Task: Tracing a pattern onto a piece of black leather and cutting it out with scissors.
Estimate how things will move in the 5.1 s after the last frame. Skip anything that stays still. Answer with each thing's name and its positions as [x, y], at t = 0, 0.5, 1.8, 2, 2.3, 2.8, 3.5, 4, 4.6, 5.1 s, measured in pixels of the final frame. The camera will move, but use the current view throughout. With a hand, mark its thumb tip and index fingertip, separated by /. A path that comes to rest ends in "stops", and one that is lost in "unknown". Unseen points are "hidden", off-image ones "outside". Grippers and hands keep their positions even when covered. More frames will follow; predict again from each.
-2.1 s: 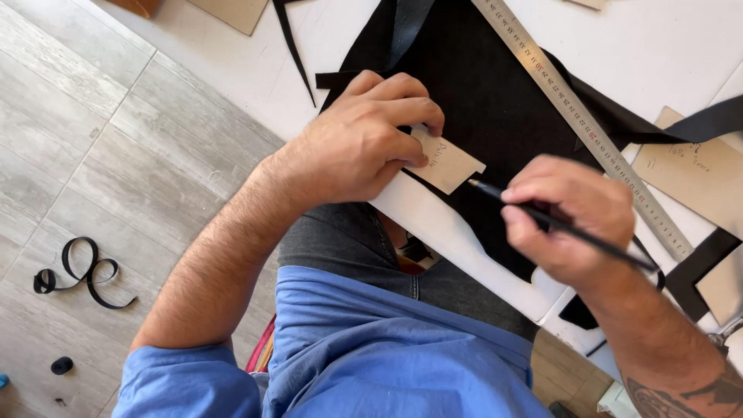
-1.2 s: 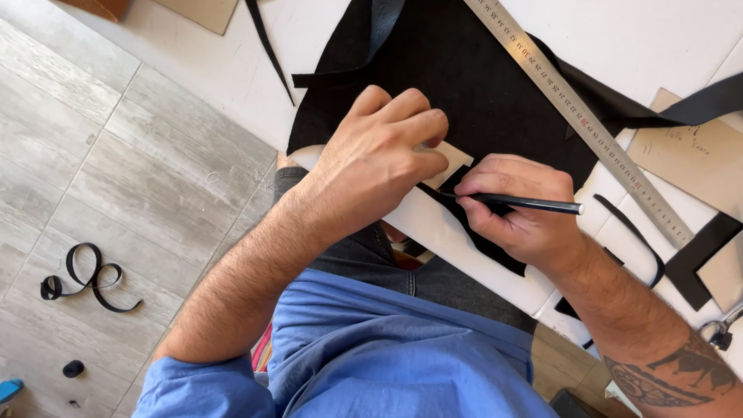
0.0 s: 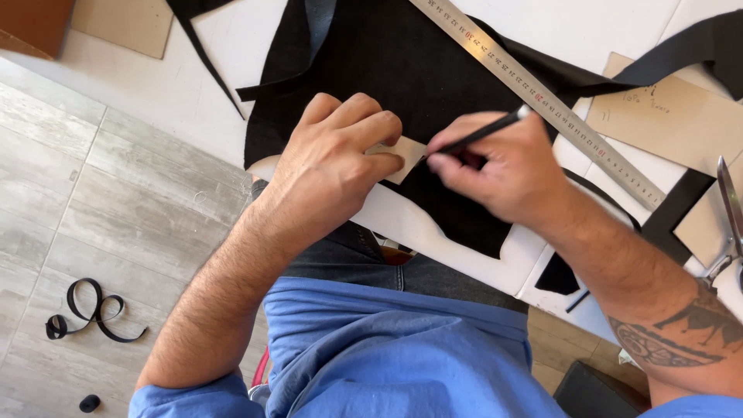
black pen: [474, 136] [481, 132] [488, 133] [487, 132] [485, 129] [528, 120] [502, 125] [500, 146] [510, 170] [453, 152]
notched tapered cardboard template: [402, 157] [408, 157] [410, 159] [411, 159] [410, 159] [396, 144] [387, 145] [383, 143] [381, 142] [371, 137]
left hand: [384, 142]/[384, 173] [390, 138]/[381, 171] [406, 148]/[407, 157] [405, 147]/[402, 160] [405, 148]/[400, 162] [387, 144]/[388, 175] [393, 160]/[396, 167] [391, 168]/[398, 164] [390, 170]/[394, 165] [385, 167]/[393, 154]
right hand: [428, 155]/[427, 153] [439, 146]/[437, 144] [445, 142]/[444, 147] [445, 142]/[444, 147] [443, 142]/[444, 146] [470, 126]/[467, 132] [453, 134]/[454, 141] [450, 142]/[454, 143] [462, 150]/[467, 155] [407, 137]/[412, 138]

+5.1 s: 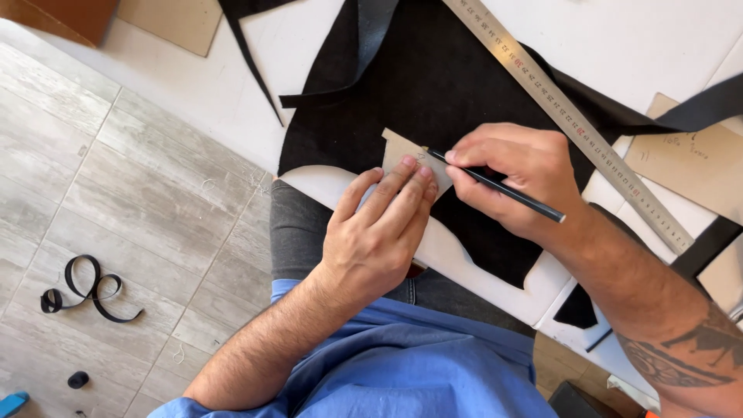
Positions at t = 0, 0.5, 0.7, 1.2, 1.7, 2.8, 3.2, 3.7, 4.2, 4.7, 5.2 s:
black pen: [495, 185] [476, 167] [460, 158] [471, 151] [465, 121] [459, 124] [456, 127] [459, 125] [456, 128] [461, 126] [463, 127]
notched tapered cardboard template: [413, 161] [399, 156] [395, 151] [397, 151] [391, 149] stops
left hand: [426, 194]/[433, 180] [404, 206]/[430, 179] [409, 197]/[427, 180] [397, 203]/[425, 176] stops
right hand: [448, 164]/[453, 165] [422, 145]/[434, 154] [411, 142]/[421, 144] [418, 134]/[422, 138] [400, 118]/[410, 122] [394, 122]/[404, 126] [391, 126]/[400, 128] [393, 123]/[402, 125] [391, 128]/[400, 130] stops

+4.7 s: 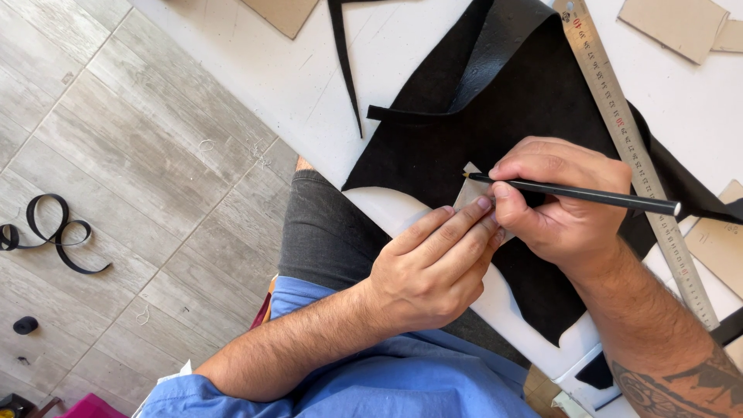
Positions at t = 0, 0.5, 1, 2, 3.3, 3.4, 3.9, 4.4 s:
black pen: [571, 193] [574, 195] [573, 194] [548, 202] [541, 224] [543, 224] [567, 190] [556, 199]
left hand: [474, 257]/[505, 230] [473, 256]/[504, 231] [480, 268]/[503, 222] [504, 298]/[488, 234] [499, 301]/[486, 243] [499, 300]/[486, 244] [499, 300]/[495, 234] [500, 302]/[493, 235]
right hand: [496, 171]/[498, 177] [495, 174]/[497, 177] [495, 172]/[498, 177] [469, 198]/[476, 210] [470, 217]/[479, 229] [469, 214]/[476, 226] [489, 179]/[491, 192] [479, 193]/[484, 204]

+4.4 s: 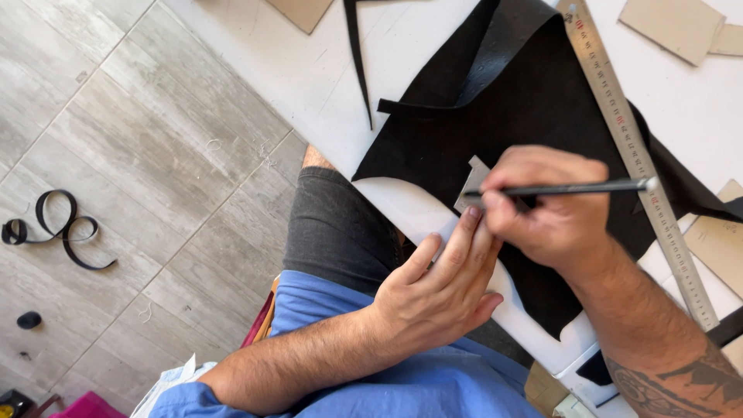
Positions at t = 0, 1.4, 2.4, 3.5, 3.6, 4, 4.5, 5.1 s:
black pen: [558, 189] [581, 285] [635, 295] [736, 352] [739, 349] outside outside outside
notched tapered cardboard template: [474, 189] [491, 209] [491, 209] [501, 234] [505, 240] [492, 238] [484, 226] [704, 120]
left hand: [503, 292]/[496, 227] [500, 205]/[511, 187] [508, 208]/[510, 195] [488, 258]/[535, 238] [502, 261]/[537, 241] [492, 278]/[532, 230] [458, 260]/[541, 216] outside/[719, 34]
right hand: [484, 183]/[488, 195] [523, 253]/[526, 266] [565, 266]/[559, 262] [700, 306]/[698, 299] [706, 305]/[700, 294] [711, 308]/[705, 293] outside outside

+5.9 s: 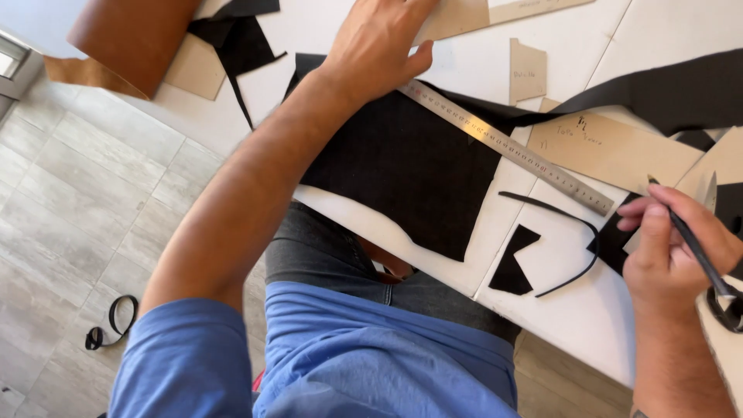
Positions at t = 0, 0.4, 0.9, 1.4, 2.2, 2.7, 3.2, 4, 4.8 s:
black pen: [687, 238] [549, 178] [553, 131] [582, 114] [533, 169] [548, 166] [548, 165] [451, 162] [608, 100]
rectangular cardboard template: [453, 16] [366, 126] [356, 122] [357, 135] [439, 165] [411, 155] [411, 155] [411, 155] [400, 141]
steel ruler: [478, 129] [478, 129] [473, 98] [482, 88] [486, 85] [486, 85] [476, 100] [451, 84] [466, 129]
large black leather piece: [395, 157] [395, 157] [395, 157] [395, 157] [395, 157] [395, 157] [362, 95] [340, 72] [353, 86]
left hand: [426, 40]/[433, 2] [354, 149]/[359, 89] [339, 144]/[341, 83] [338, 148]/[355, 90] [424, 170]/[446, 115] [420, 163]/[417, 141] [395, 202]/[400, 137] [359, 190]/[366, 196] [407, 172]/[409, 99]
right hand: [661, 199]/[649, 187] [515, 187]/[527, 153] [529, 123]/[545, 116] [565, 101]/[576, 92] [506, 158]/[512, 150] [531, 144]/[522, 135] [530, 152]/[524, 133] [426, 168]/[424, 139] [590, 129]/[631, 147]

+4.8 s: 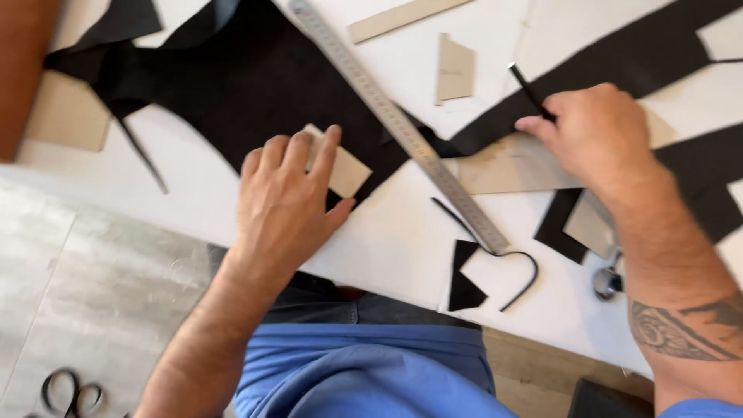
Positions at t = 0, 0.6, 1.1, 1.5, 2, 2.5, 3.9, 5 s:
black pen: [531, 95] [489, 151] stops
rectangular cardboard template: [336, 163] [435, 54] [441, 37] [441, 37] [441, 37] [441, 37] hidden hidden
steel ruler: [395, 123] [395, 123] [405, 124] [413, 123] [485, 97] [452, 130] stops
large black leather piece: [261, 99] [261, 99] [261, 99] [261, 99] [261, 99] [261, 99] [280, 185] [266, 180]
metal scissors: [609, 276] [609, 276] [609, 276] [636, 272] [645, 277] [637, 283] [314, 307] [310, 263]
left hand: [348, 201]/[334, 128] [451, 96]/[419, 78] [435, 170]/[441, 181] [459, 153]/[454, 180] [525, 129]/[522, 154] [445, 260]/[444, 222] [314, 287]/[297, 243] [311, 288]/[305, 265]
right hand: [519, 124]/[558, 137] [511, 291]/[529, 273] [617, 272]/[661, 236] [619, 277]/[637, 240] [645, 274]/[655, 243] [653, 277]/[631, 246] [402, 354]/[394, 338] [407, 335]/[405, 326]

